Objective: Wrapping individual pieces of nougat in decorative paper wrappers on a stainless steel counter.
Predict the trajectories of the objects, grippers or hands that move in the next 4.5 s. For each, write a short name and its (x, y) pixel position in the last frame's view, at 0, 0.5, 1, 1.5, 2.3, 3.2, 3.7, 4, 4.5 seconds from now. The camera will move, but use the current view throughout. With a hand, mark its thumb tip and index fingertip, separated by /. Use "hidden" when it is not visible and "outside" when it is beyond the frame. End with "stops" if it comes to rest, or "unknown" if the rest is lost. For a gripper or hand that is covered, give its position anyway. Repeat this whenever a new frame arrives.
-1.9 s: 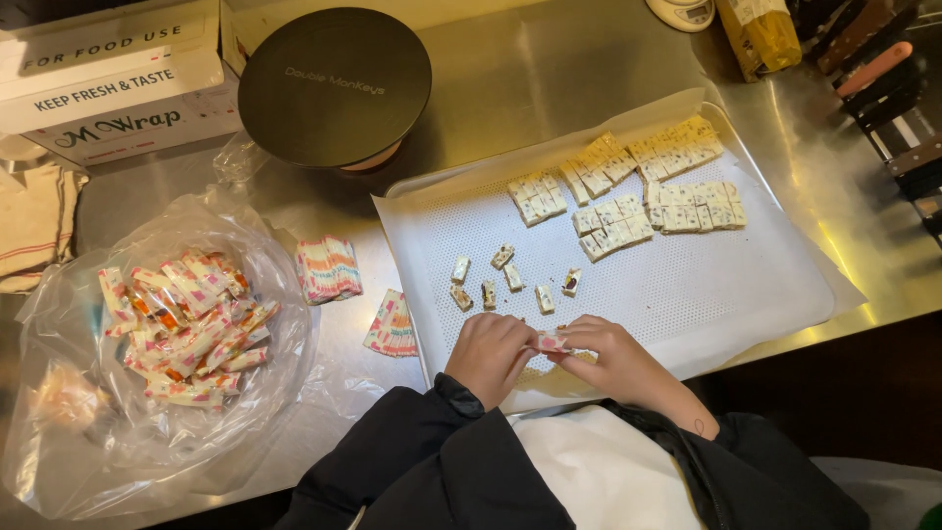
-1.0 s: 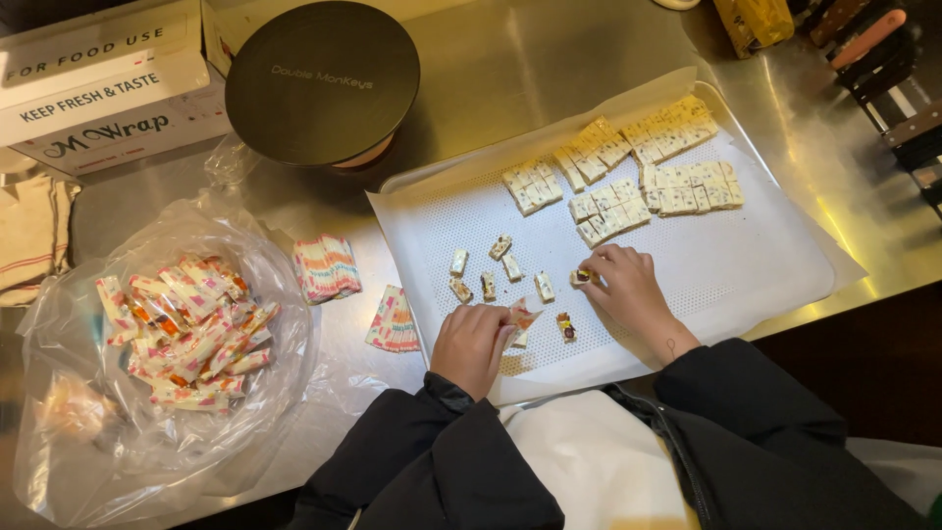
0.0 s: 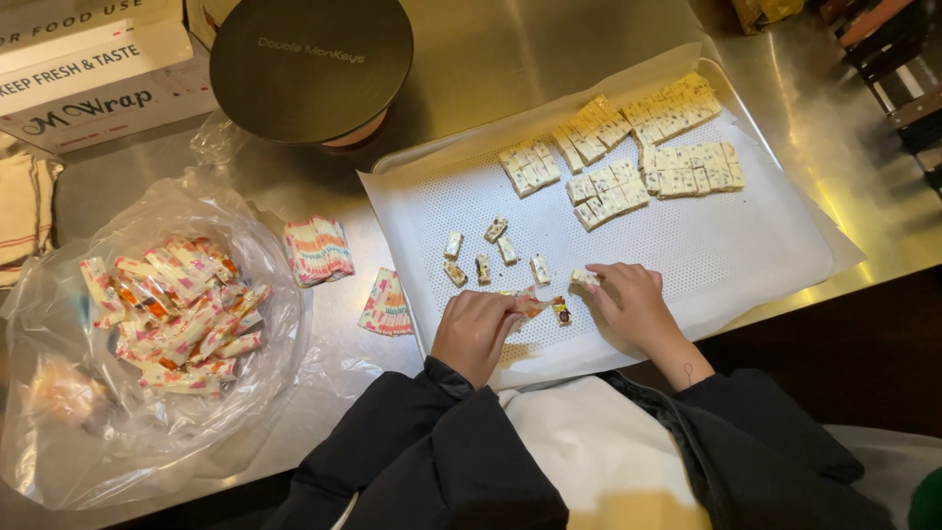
pink-patterned paper wrapper: (527, 305) (535, 311) (536, 310) (539, 311) (540, 310) (549, 305) (549, 291) (538, 296) (514, 272)
white nougat piece: (583, 278) (565, 298) (559, 297) (559, 301) (558, 301) (568, 293) (562, 281) hidden hidden
left hand: (516, 314)/(516, 310) (521, 319)/(524, 314) (519, 319)/(523, 315) (521, 321)/(526, 317) (522, 318)/(528, 315) (535, 316)/(534, 309) (540, 306)/(532, 284) (534, 303)/(521, 277) (526, 289)/(473, 251)
right hand: (591, 289)/(587, 271) (580, 303)/(571, 291) (582, 298)/(572, 293) (584, 298)/(573, 296) (591, 298)/(575, 298) (577, 308)/(567, 262) (578, 287)/(575, 266) (560, 294)/(557, 279) (547, 317)/(551, 324)

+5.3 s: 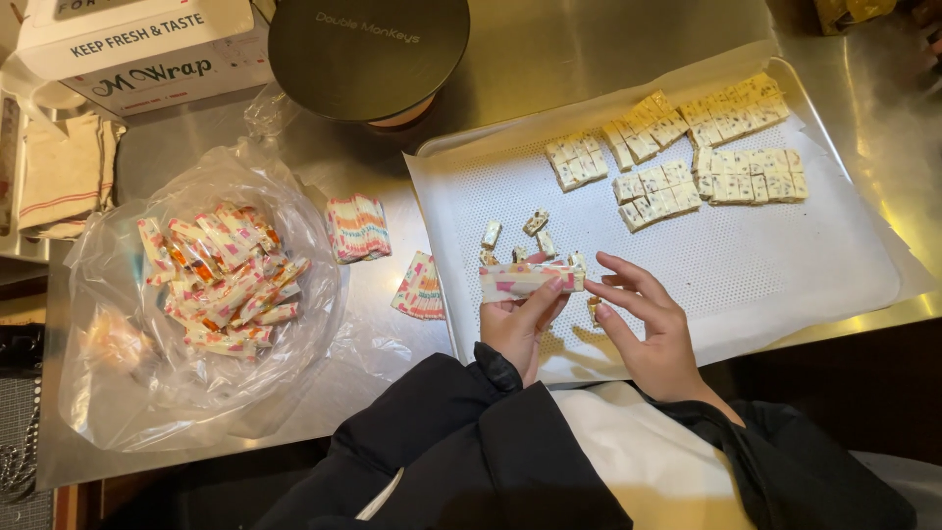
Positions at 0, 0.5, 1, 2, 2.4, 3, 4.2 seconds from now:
pink-patterned paper wrapper: (527, 281) (527, 285) (525, 282) (539, 282) (544, 288) (534, 282) (144, 254)
left hand: (565, 281)/(544, 256) (576, 290)/(555, 264) (563, 283)/(549, 264) (545, 271)/(560, 265) (562, 278)/(570, 266) (576, 277)/(583, 265) (154, 265)/(211, 295)
right hand: (598, 308)/(587, 285) (600, 312)/(585, 293) (589, 322)/(574, 294) (594, 322)/(580, 293) (588, 328)/(566, 309) (567, 333)/(550, 306) (622, 275)/(622, 261)

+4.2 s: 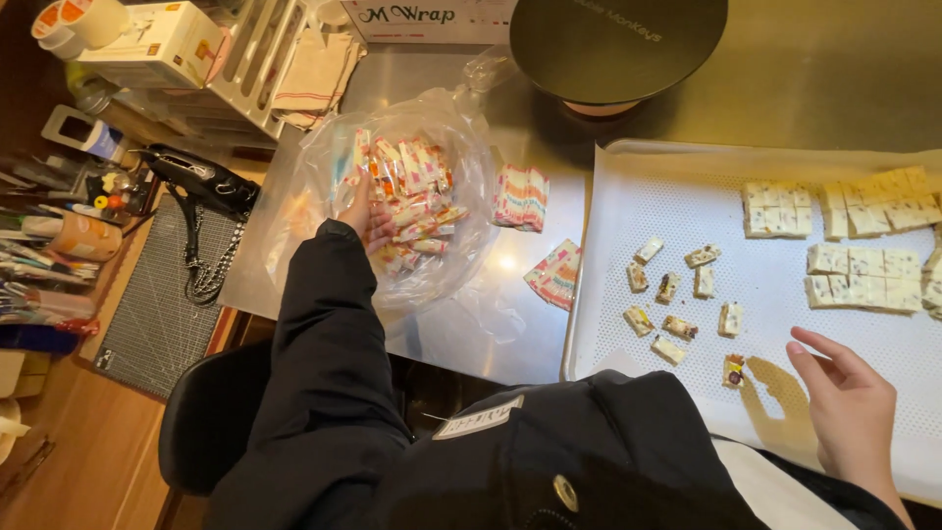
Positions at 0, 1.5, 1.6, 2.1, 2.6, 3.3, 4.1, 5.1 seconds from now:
pink-patterned paper wrapper: hidden (549, 251) (548, 258) (539, 255) (741, 277) (720, 302) (716, 301) (760, 319)
left hand: (364, 168)/(388, 209) (550, 243)/(518, 267) (554, 252)/(523, 269) (533, 251)/(524, 259) (757, 283)/(760, 291) (743, 308)/(725, 306) (757, 305)/(732, 295) (751, 329)/(746, 320)
right hand: (791, 347)/(796, 333) (770, 346)/(757, 344) (760, 341)/(748, 337) (773, 351)/(759, 350) (735, 323)/(738, 310) (771, 342)/(790, 318) (771, 352)/(791, 323) (747, 368)/(756, 336)

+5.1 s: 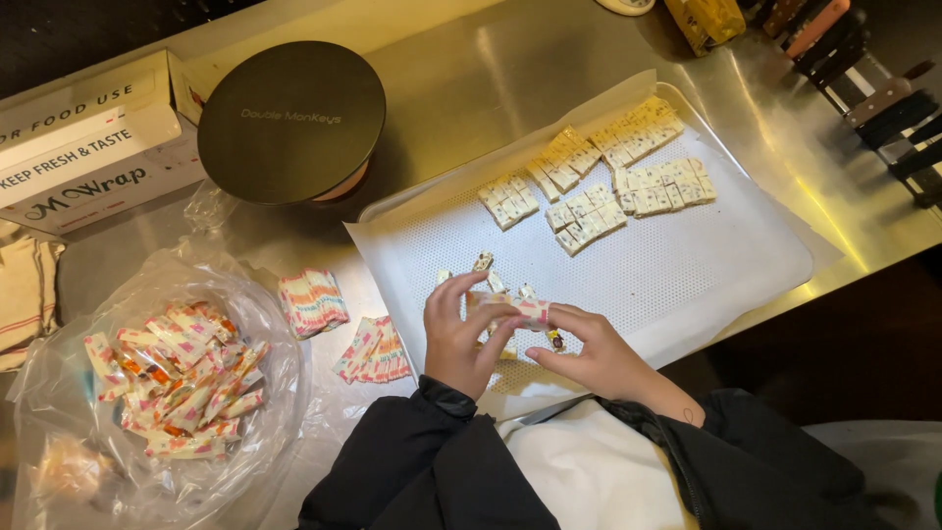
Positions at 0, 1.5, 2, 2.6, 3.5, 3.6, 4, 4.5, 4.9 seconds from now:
pink-patterned paper wrapper: (515, 309) (480, 330) (493, 336) (498, 337) (506, 344) (503, 344) (507, 339) (514, 337) (514, 344)
white nougat piece: hidden (541, 296) (532, 316) (525, 330) (531, 334) (529, 329) (530, 327) (532, 325) (540, 332)
left hand: (516, 319)/(510, 315) (478, 337)/(477, 334) (493, 345)/(491, 342) (489, 344)/(489, 339) (499, 349)/(498, 346) (497, 350)/(496, 347) (502, 346)/(500, 345) (507, 347)/(508, 344) (514, 345)/(497, 327)
right hand: (528, 354)/(518, 326) (556, 300)/(533, 286) (545, 324)/(536, 305) (538, 335)/(527, 328) (547, 334)/(536, 339) (542, 330)/(530, 333) (548, 327)/(534, 322) (539, 336)/(525, 336) (541, 345)/(537, 318)

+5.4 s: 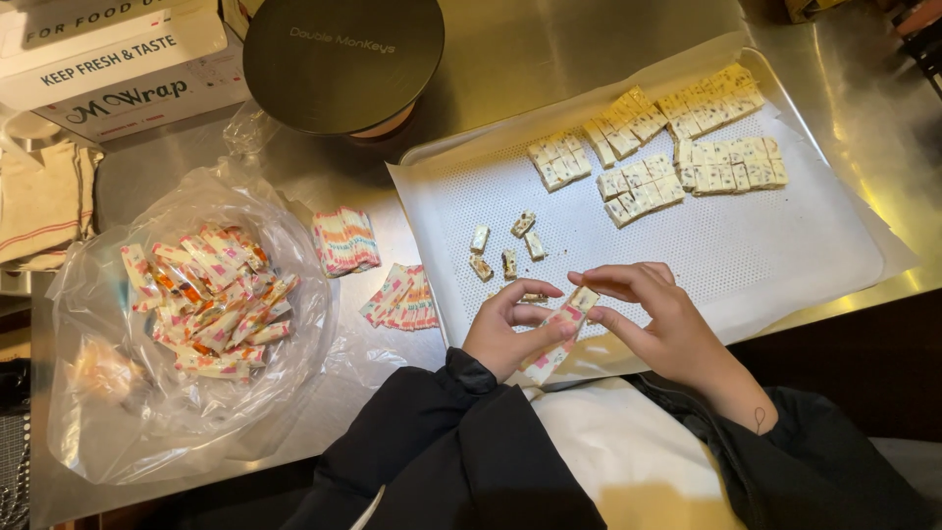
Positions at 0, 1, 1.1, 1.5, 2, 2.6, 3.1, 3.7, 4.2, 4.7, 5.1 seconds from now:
pink-patterned paper wrapper: (559, 337) (549, 305) (549, 304) (551, 301) (567, 316) (569, 302) (566, 311) (471, 280) (132, 276) hidden hidden
left hand: (572, 335)/(561, 295) (577, 315)/(537, 292) (575, 316)/(536, 292) (575, 314)/(532, 294) (591, 325)/(546, 307) (583, 317)/(576, 296) (583, 325)/(578, 306) (478, 290)/(477, 279) (192, 292)/(136, 288) (406, 298)/(392, 284) (384, 293)/(382, 286)
right hand: (590, 315)/(586, 277) (595, 319)/(559, 287) (591, 322)/(557, 287) (580, 320)/(563, 300) (563, 338)/(576, 325) (589, 310)/(597, 303) (583, 316)/(591, 324) (657, 235)/(640, 235) (652, 239)/(655, 224) (645, 245)/(640, 227) (639, 250)/(632, 233)

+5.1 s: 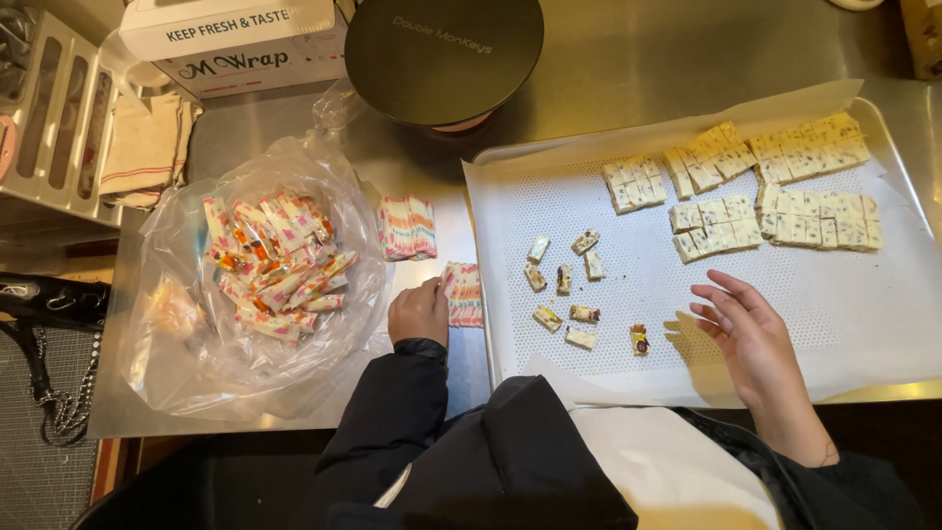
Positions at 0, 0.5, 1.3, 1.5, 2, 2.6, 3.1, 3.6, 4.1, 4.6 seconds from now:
orange and pink patterned wrapper: (442, 287) (589, 280) (589, 298) (588, 299) (589, 299) (600, 308) (615, 354) (628, 367) (632, 330) (603, 301)
left hand: (440, 289)/(439, 281) (579, 278)/(561, 274) (604, 306)/(595, 299) (610, 303)/(597, 307) (609, 311)/(593, 302) (614, 320)/(602, 306) (598, 329)/(629, 329) (621, 378)/(621, 366) (622, 344)/(600, 343) (598, 315)/(583, 316)
right hand: (715, 295)/(709, 276) (618, 320)/(614, 290) (642, 324)/(638, 309) (632, 330)/(625, 322) (640, 330)/(632, 323) (644, 332)/(620, 330) (631, 364)/(625, 357) (628, 377)/(629, 375) (634, 349)/(641, 343) (636, 352)/(654, 343)

